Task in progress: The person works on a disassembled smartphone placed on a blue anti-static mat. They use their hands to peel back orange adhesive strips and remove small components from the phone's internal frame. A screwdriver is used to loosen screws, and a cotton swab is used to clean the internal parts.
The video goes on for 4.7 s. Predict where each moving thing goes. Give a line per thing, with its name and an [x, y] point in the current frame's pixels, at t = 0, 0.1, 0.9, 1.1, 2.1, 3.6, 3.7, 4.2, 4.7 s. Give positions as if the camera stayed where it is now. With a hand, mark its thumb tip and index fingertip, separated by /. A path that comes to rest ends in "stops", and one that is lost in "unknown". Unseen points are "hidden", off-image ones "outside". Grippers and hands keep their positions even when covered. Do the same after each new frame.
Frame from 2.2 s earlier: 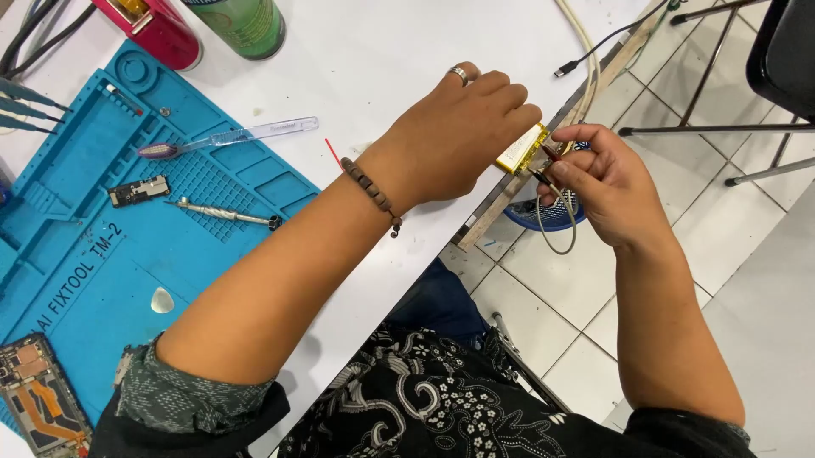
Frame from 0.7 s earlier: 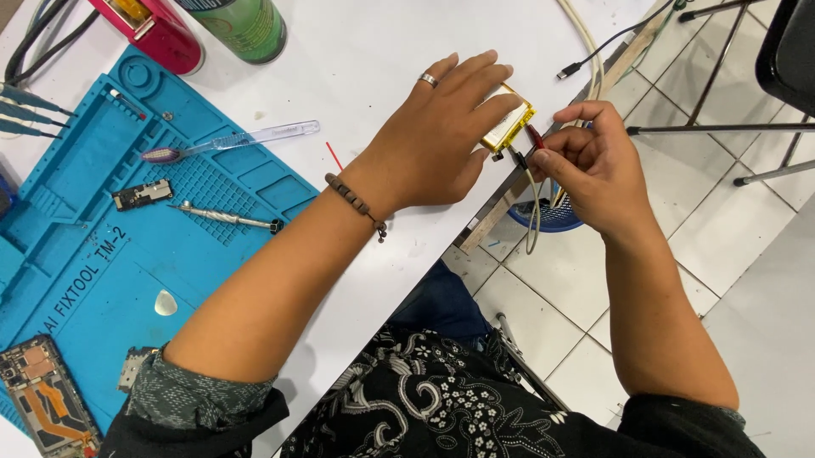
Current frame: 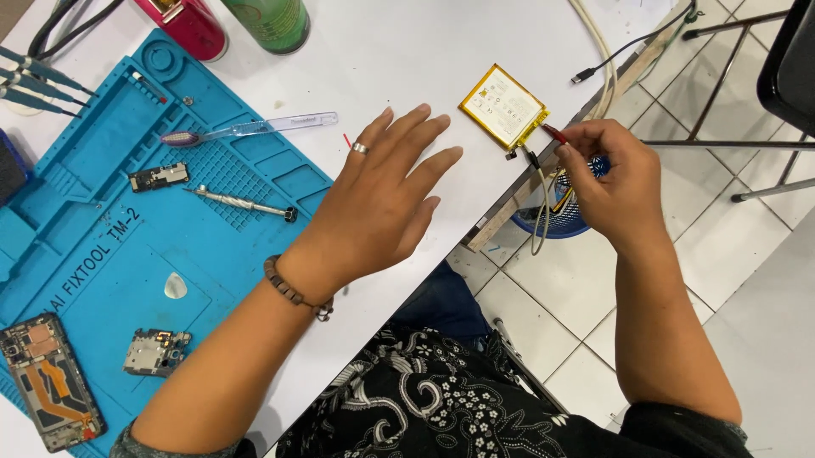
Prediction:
opened smartphone frame with orange flex cables: [51, 382] [51, 382] [51, 382] [51, 382] [36, 383] [12, 373] outside [25, 352] [36, 352]
black motherboard cover plate: [157, 352] [157, 352] [157, 352] [157, 352] [157, 352] [99, 342] [85, 335] [92, 286] [140, 264]
left hand: [434, 196]/[457, 157] [417, 211]/[439, 172] [155, 320]/[158, 328] [153, 323]/[154, 334] outside [8, 373]/outside outside outside outside
right hand: [565, 149]/[562, 135] [567, 148]/[564, 136] [359, 279]/[353, 271] [356, 274]/[350, 270] [102, 343]/[84, 335] [117, 381]/[10, 349] [106, 376]/outside [53, 309]/[51, 304] [106, 285]/[72, 247]

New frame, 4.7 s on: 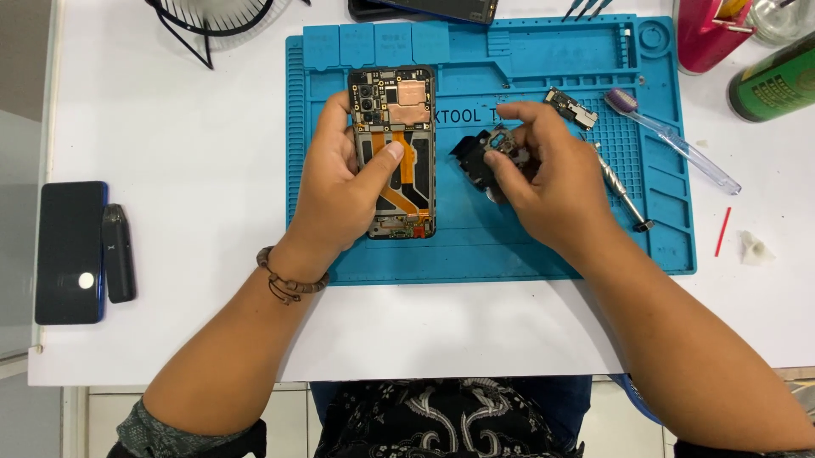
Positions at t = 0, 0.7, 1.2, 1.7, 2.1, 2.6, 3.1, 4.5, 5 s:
opened smartphone frame with orange flex cables: [393, 153] [458, 194] [470, 195] [473, 190] [475, 191] [473, 198] [473, 199] [483, 204] [486, 208]
black motherboard cover plate: [490, 159] hidden hidden hidden hidden hidden hidden [469, 135] [469, 135]
left hand: [399, 144]/[385, 97] [453, 201]/[439, 145] [468, 222]/[450, 149] [472, 228]/[448, 147] [475, 229]/[459, 143] [469, 219]/[450, 140] [467, 222]/[453, 136] [478, 237]/[454, 136] [480, 240]/[460, 140]
right hand: [492, 157]/[502, 111] [484, 173]/[496, 169] [502, 171]/[508, 175] [503, 164]/[501, 173] [498, 161]/[502, 157] [499, 162]/[495, 171] [489, 182]/[490, 187] [496, 172]/[489, 172] [496, 175]/[486, 171]

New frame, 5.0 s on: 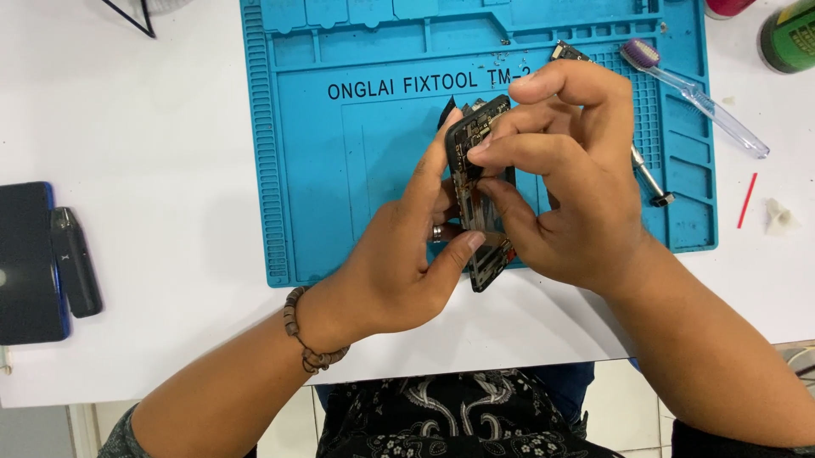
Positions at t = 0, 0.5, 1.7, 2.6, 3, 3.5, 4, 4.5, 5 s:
opened smartphone frame with orange flex cables: [484, 192] [481, 191] [466, 186] [457, 184] [452, 178] [460, 177] [463, 176] [462, 156] [463, 135]
left hand: [479, 232]/[450, 114] [475, 228]/[444, 112] [448, 209]/[423, 97] [436, 184]/[429, 106] [434, 182]/[418, 99] [444, 187]/[429, 104] [444, 199]/[429, 101] [455, 201]/[409, 97] [377, 169]/[414, 106]
right hand: [495, 155]/[484, 153] [493, 155]/[480, 154] [484, 162]/[470, 160] [484, 159]/[469, 163] [485, 173]/[463, 177] [512, 152]/[536, 108] [509, 161]/[538, 124] [522, 147]/[555, 98] [528, 129]/[515, 95]

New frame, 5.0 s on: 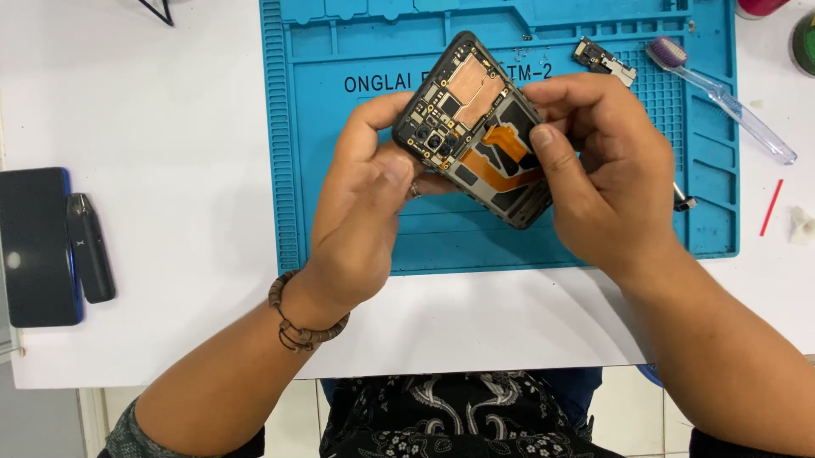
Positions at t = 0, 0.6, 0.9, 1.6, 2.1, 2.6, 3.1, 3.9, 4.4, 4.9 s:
opened smartphone frame with orange flex cables: [481, 132] [494, 135] [482, 130] [485, 132] [496, 143] [488, 143] [468, 169] [495, 189] stops
left hand: [395, 165]/[431, 102] [443, 175]/[421, 79] [444, 177]/[419, 85] [450, 191]/[431, 112] [460, 207]/[455, 136] [450, 190]/[436, 105] [408, 160]/[395, 69] [474, 207]/[452, 98] [475, 216]/[462, 107] [477, 222]/[468, 113]
right hand: [547, 128]/[535, 94] [555, 129]/[572, 78] [499, 178]/[531, 149] [498, 181]/[541, 143] [485, 188]/[544, 123] [502, 185]/[543, 154] [521, 150]/[541, 92] [526, 151]/[544, 145] [526, 154]/[538, 150] [526, 152]/[532, 136]

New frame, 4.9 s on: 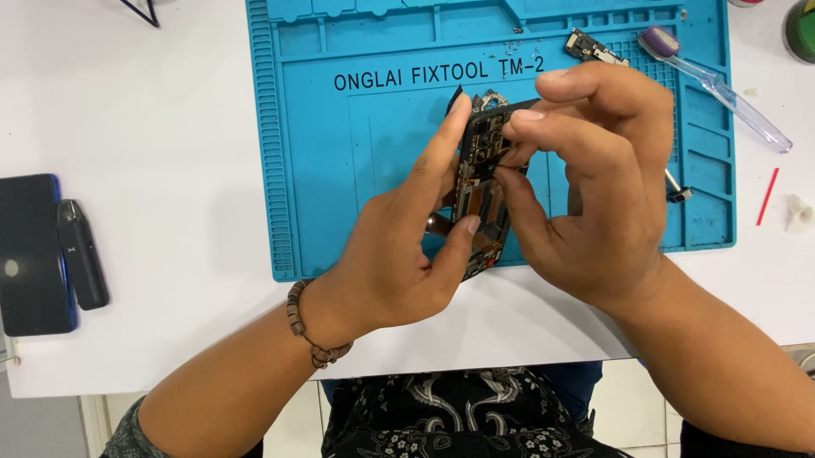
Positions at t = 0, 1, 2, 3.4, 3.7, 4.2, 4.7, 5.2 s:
opened smartphone frame with orange flex cables: [490, 188] [197, 47] [255, 63] [485, 167] [482, 175] [480, 177] [470, 164] [461, 175]
tiny camera module with gold connector: hidden [442, 83] hidden [365, 64] stops
tiny camera module with gold connector: hidden hidden hidden hidden hidden hidden [542, 125] [599, 66]
left hand: [471, 218]/[458, 108] [149, 39]/outside [230, 58]/outside [465, 218]/[438, 94] [468, 223]/[446, 99] [469, 220]/[448, 94] [442, 181]/[420, 69] [420, 184]/[405, 71]
right hand: [518, 145]/[523, 129] [447, 74]/outside [394, 25]/outside [488, 137]/[483, 146] [489, 131]/[481, 134] [491, 125]/[473, 136] [558, 102]/[629, 44] [614, 48]/outside

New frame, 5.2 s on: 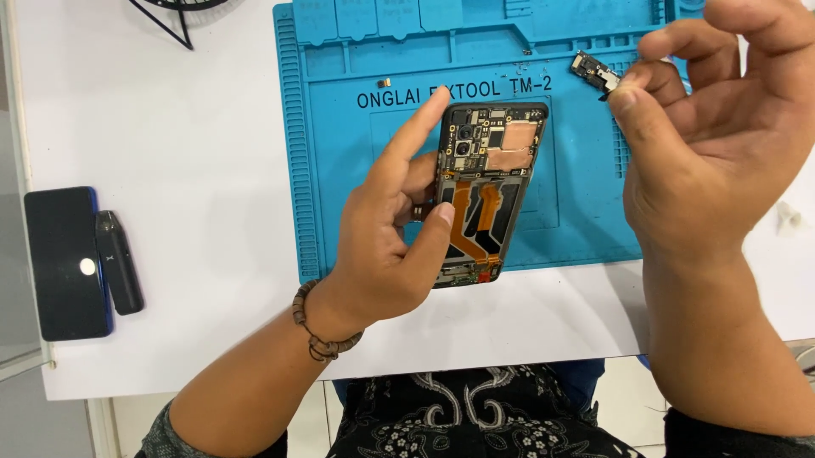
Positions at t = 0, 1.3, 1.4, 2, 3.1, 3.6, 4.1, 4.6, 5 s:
opened smartphone frame with orange flex cables: [484, 193] [495, 298] [497, 297] [488, 281] stops
tiny camera module with gold connector: [606, 95] hidden hidden [337, 91] stops
left hand: [445, 201]/[434, 102] [480, 283]/[543, 200] [482, 283]/[543, 200] [468, 266]/[527, 184] stops
right hand: [619, 78]/[713, 28] [354, 73]/[307, 56] [356, 73]/[308, 54] [373, 21]/[376, 18] [382, 58]/[374, 73] [367, 66]/[363, 82] [354, 94]/[356, 80] [365, 78]/[360, 58] [378, 88]/[379, 77]

